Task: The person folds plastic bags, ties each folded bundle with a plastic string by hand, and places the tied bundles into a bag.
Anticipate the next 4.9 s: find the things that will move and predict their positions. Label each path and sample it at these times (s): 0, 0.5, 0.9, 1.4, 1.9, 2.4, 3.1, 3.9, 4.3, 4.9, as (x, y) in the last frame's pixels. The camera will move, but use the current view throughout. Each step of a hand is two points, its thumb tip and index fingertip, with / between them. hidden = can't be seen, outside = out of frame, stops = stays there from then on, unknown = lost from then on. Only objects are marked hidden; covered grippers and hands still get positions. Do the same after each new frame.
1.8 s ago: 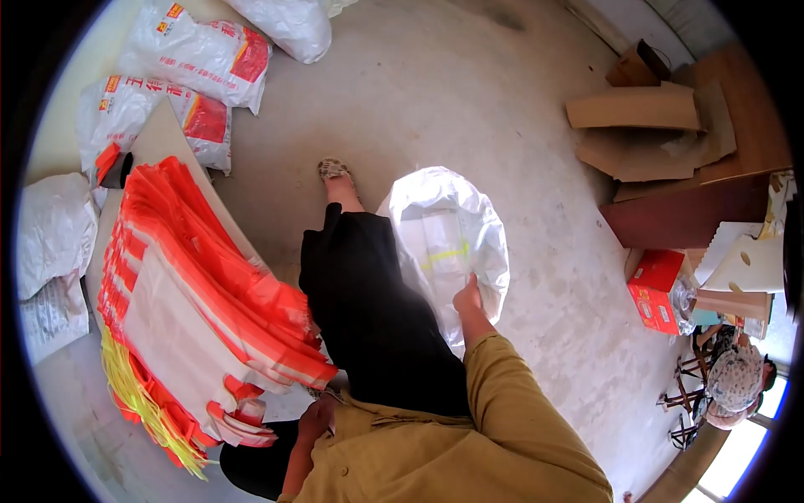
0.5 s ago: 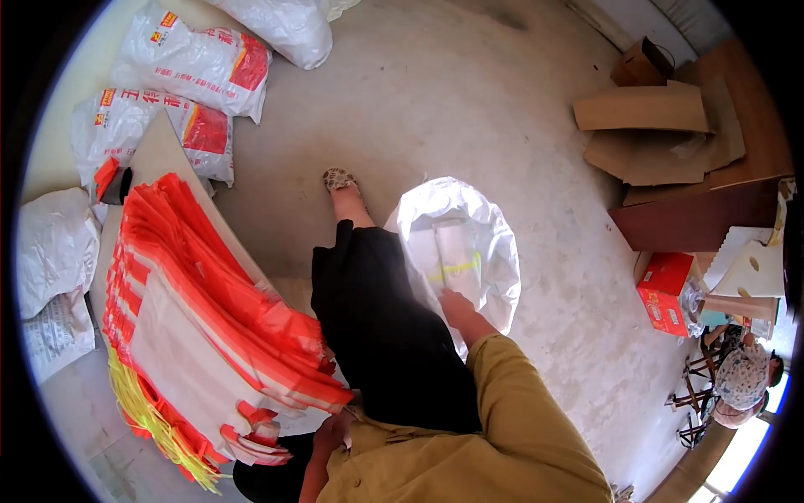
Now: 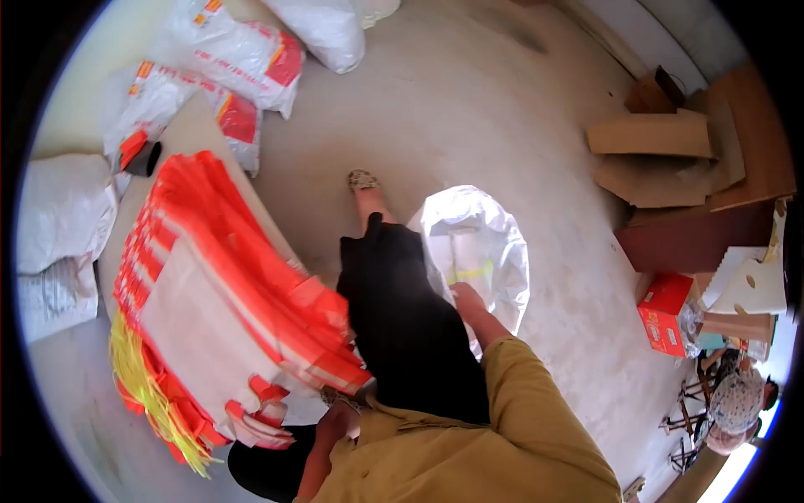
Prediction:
left hand: (348, 414)/(349, 409) (317, 435)/(317, 432) (337, 441)/(336, 433) (318, 472)/(319, 453) (179, 423)/(171, 402) (202, 432)/(211, 413) (202, 449)/(226, 426) (204, 442)/(229, 418) stops
right hand: (455, 295)/(451, 288) (460, 269)/(460, 256) (313, 380)/(299, 377) (246, 402)/(237, 401) (231, 385)/(230, 383) (239, 388)/(234, 382) (242, 393)/(234, 387) stops

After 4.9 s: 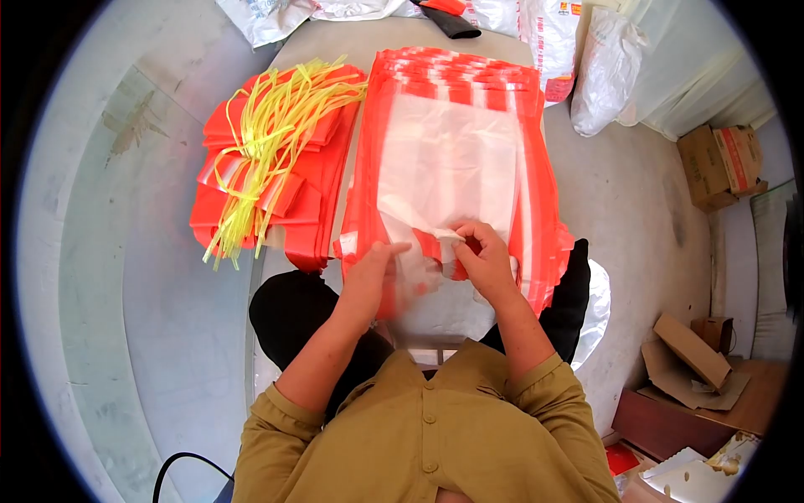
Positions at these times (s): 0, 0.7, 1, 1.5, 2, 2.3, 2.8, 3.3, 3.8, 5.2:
translucent white plastic bag: (447, 171) (447, 173) (452, 172) (452, 171) (453, 169) (455, 170) (454, 173) (451, 166) (449, 161) (452, 156)
left hand: (379, 240)/(414, 252) (377, 268)/(377, 252) (433, 235)/(433, 211) (422, 247)/(433, 224) (434, 242)/(440, 231) (433, 236)/(435, 229) (437, 241)/(443, 233) (433, 251)/(443, 240) (434, 256)/(442, 242) (431, 225)/(443, 203)
right hand: (455, 246)/(455, 235) (450, 258)/(448, 253) (453, 264)/(448, 258) (453, 261)/(453, 252) (494, 237)/(494, 224) (518, 238)/(520, 215) (510, 274)/(502, 257) (479, 232)/(468, 218) (460, 220)/(453, 205) (468, 228)/(456, 209)

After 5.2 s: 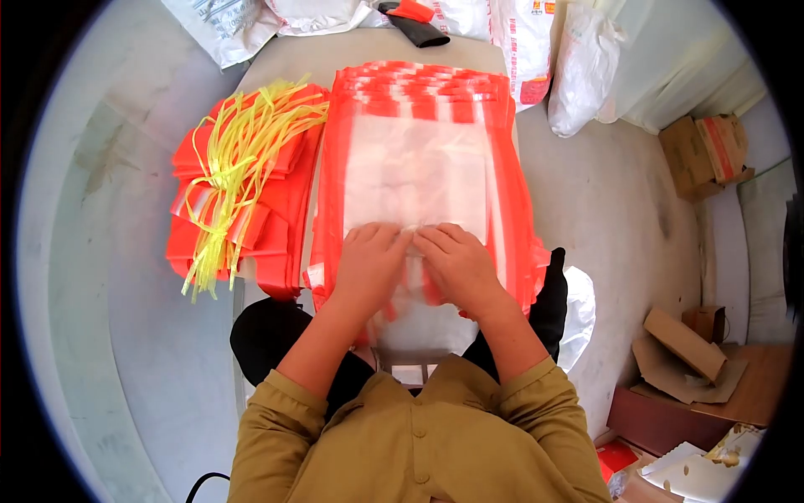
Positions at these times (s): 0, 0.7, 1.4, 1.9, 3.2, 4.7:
translucent white plastic bag: (415, 180) (414, 183) (415, 214) (413, 212) (413, 210) (427, 232)
left hand: (397, 254)/(407, 231) (393, 253)/(403, 233) (369, 264)/(365, 254) (361, 241)/(354, 245) (358, 269)/(364, 239) (365, 215)/(356, 207)
right hand: (434, 255)/(420, 237) (436, 249)/(426, 235) (442, 243)/(450, 242) (453, 227)/(457, 203) (485, 254)/(477, 230) (490, 211)/(495, 198)

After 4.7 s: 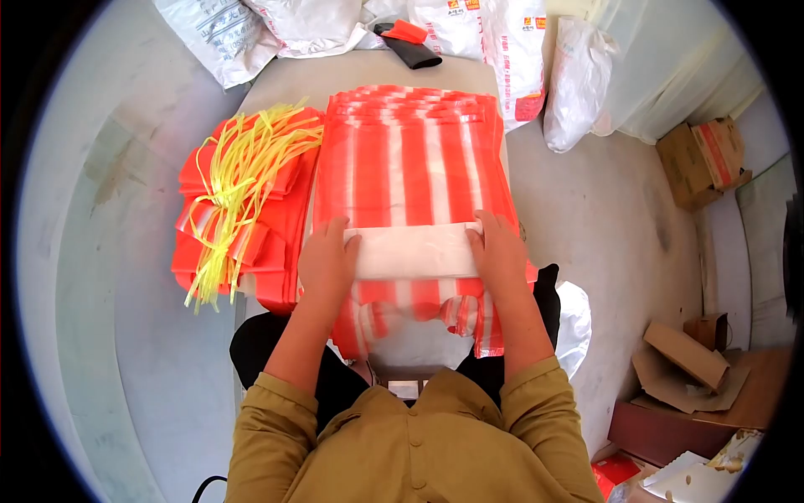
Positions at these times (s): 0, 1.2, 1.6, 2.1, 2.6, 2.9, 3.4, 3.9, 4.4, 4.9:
translucent white plastic bag: (413, 251) (448, 269) (417, 318) stops
left hand: (355, 236)/(346, 227) (390, 274)/(402, 256) (402, 332)/(414, 311) (406, 338)/(415, 323) (406, 338)/(416, 326) stops
right hand: (475, 230)/(480, 218) (505, 272)/(494, 265) (500, 278)/(491, 264) (457, 269)/(453, 245) (434, 301)/(424, 296) (438, 285)/(430, 275) (433, 283)/(431, 266) (433, 299)/(426, 289) (443, 278)/(444, 256) (430, 294)/(427, 288)

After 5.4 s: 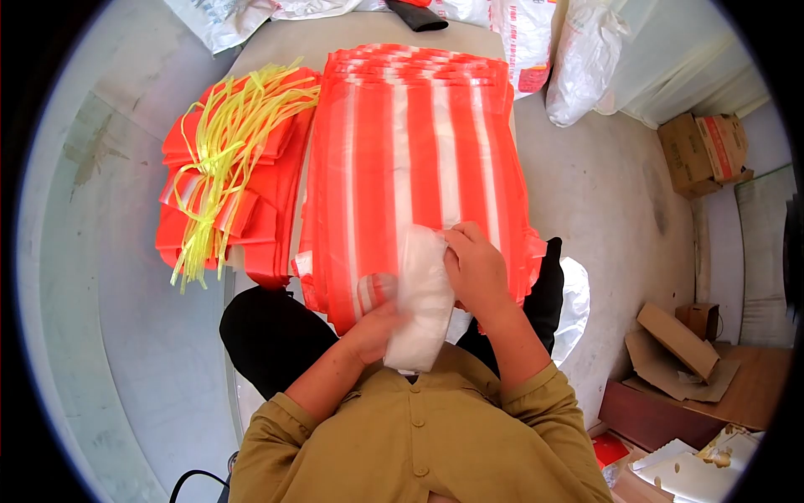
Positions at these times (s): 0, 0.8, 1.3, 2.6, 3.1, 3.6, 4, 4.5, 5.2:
translucent white plastic bag: (422, 298) (425, 298) (431, 294) (472, 243) (473, 245) (476, 252) stops
left hand: (410, 313)/(422, 301) (413, 321)/(421, 308) (415, 322)/(424, 310) (405, 299)/(397, 266) (411, 278)/(399, 253) (412, 286)/(408, 262) (410, 283)/(406, 260) (412, 279)/(410, 260) (407, 272)/(410, 266)
right hand: (452, 250)/(445, 234) (451, 243)/(448, 236) (460, 237)/(450, 231) (533, 214)/(524, 203) (532, 219)/(526, 210) (530, 221)/(526, 215) stops

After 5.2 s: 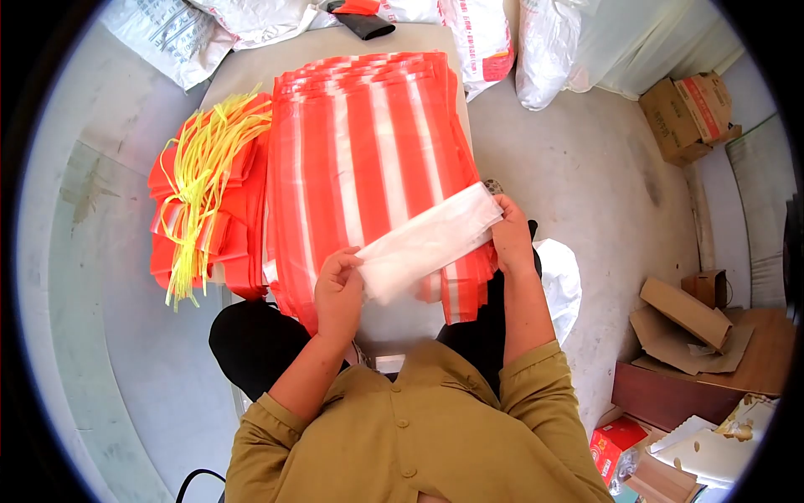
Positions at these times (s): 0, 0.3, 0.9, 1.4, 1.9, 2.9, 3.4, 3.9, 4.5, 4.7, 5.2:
translucent white plastic bag: (428, 241) (427, 242) (427, 241) (433, 254) (414, 270) (384, 266) (385, 281) (389, 291) (395, 299) (393, 284) (414, 190)
left hand: (360, 269)/(361, 262) (358, 267)/(360, 262) (366, 271)/(361, 255) (384, 288)/(384, 276) (398, 301)/(403, 282) (385, 290)/(397, 275) (385, 308)/(396, 289) (393, 325)/(400, 295) (397, 337)/(408, 314) (407, 350)/(418, 336) (396, 349)/(410, 343)
right hand: (480, 208)/(478, 203) (482, 204)/(480, 204) (496, 196)/(487, 191) (475, 212)/(476, 185) (444, 202)/(454, 158) (411, 299)/(410, 280) (410, 288)/(412, 262) (403, 299)/(408, 265) (404, 312)/(395, 297) (404, 313)/(391, 291) (429, 205)/(419, 178)

